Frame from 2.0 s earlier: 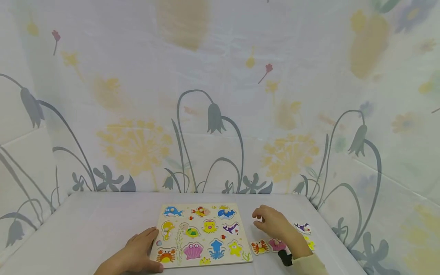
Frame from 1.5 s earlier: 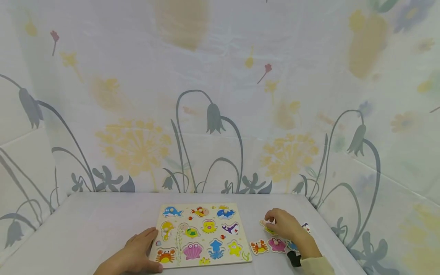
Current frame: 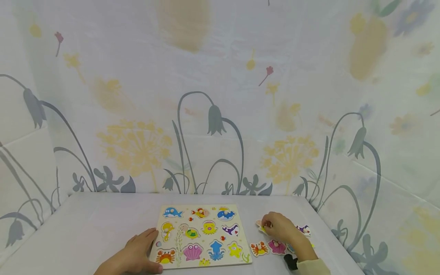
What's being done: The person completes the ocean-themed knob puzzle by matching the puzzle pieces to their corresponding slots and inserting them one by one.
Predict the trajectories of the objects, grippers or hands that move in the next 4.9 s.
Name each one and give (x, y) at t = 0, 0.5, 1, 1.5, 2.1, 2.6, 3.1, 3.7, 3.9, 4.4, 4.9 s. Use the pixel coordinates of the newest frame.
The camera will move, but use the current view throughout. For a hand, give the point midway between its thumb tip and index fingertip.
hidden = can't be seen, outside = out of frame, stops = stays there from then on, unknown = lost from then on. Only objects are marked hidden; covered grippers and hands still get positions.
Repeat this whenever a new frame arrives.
green turtle puzzle piece: (264, 227) (255, 227) (236, 229) (212, 230) (193, 232) stops
right hand: (265, 227) (256, 227) (235, 228) (214, 230) (196, 230) (190, 231) (189, 231) (190, 231) (190, 231) (204, 225) (235, 226)

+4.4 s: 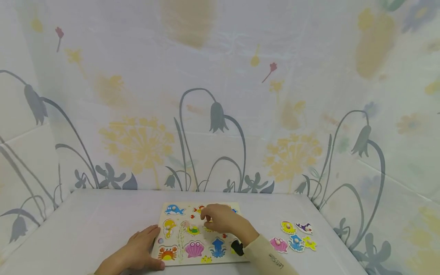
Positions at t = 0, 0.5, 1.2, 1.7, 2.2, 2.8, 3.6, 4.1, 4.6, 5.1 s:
yellow octopus puzzle piece: (288, 227) (288, 227) (287, 228) (287, 228) (286, 227) (281, 223) (248, 216) (227, 217) (212, 225) (210, 225)
right hand: (205, 222) (237, 224) (279, 221) (286, 225) (287, 225) (281, 221) (248, 215) (228, 217) (215, 222) (211, 224)

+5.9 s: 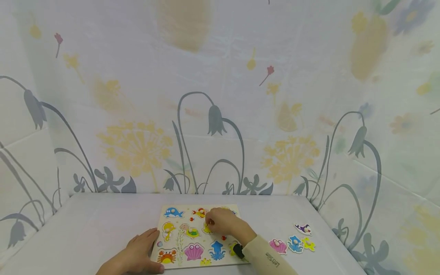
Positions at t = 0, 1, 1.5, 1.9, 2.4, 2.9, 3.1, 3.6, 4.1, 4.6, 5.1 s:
purple whale puzzle piece: (303, 228) (303, 228) (303, 228) (303, 228) (303, 228) (302, 228) (303, 228) (303, 228) (295, 225) (278, 222) (261, 219)
right hand: (210, 226) (249, 222) (275, 221) (287, 225) (297, 227) (305, 230) (305, 230) (305, 230) (298, 226) (281, 222) (265, 220)

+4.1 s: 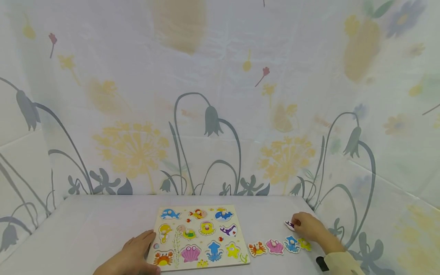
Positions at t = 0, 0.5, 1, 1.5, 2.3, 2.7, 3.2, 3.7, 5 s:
purple whale puzzle piece: (291, 225) (275, 223) (258, 220) (246, 218) (229, 224) (227, 228) stops
right hand: (294, 226) (278, 222) (262, 220) (249, 218) (232, 225) (231, 229) (229, 232) (229, 232) (249, 242)

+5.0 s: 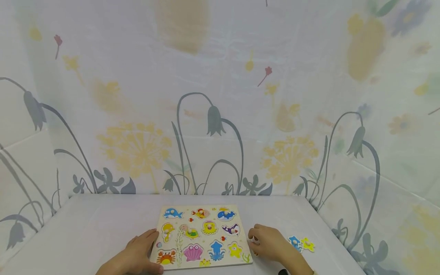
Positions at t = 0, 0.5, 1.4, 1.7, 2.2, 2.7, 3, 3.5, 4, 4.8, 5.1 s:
orange crab puzzle piece: (258, 249) (258, 249) (256, 248) (256, 247) (247, 246) (224, 243) (211, 243) (194, 244) (176, 249) (163, 255) (163, 256)
right hand: (251, 242) (255, 247) (259, 248) (259, 246) (248, 245) (225, 242) (213, 243) (196, 243) (179, 249) (166, 255) (164, 257)

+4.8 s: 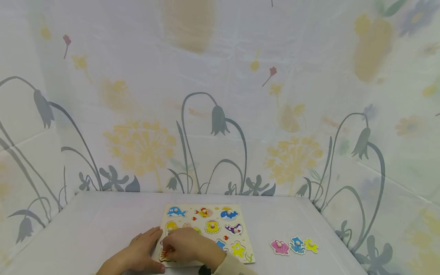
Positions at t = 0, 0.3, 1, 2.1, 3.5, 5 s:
pink clam shell puzzle piece: (280, 247) (280, 247) (280, 247) hidden (277, 245) (259, 241)
right hand: (169, 253) (168, 254) (179, 250) (250, 241) (277, 246) (258, 240)

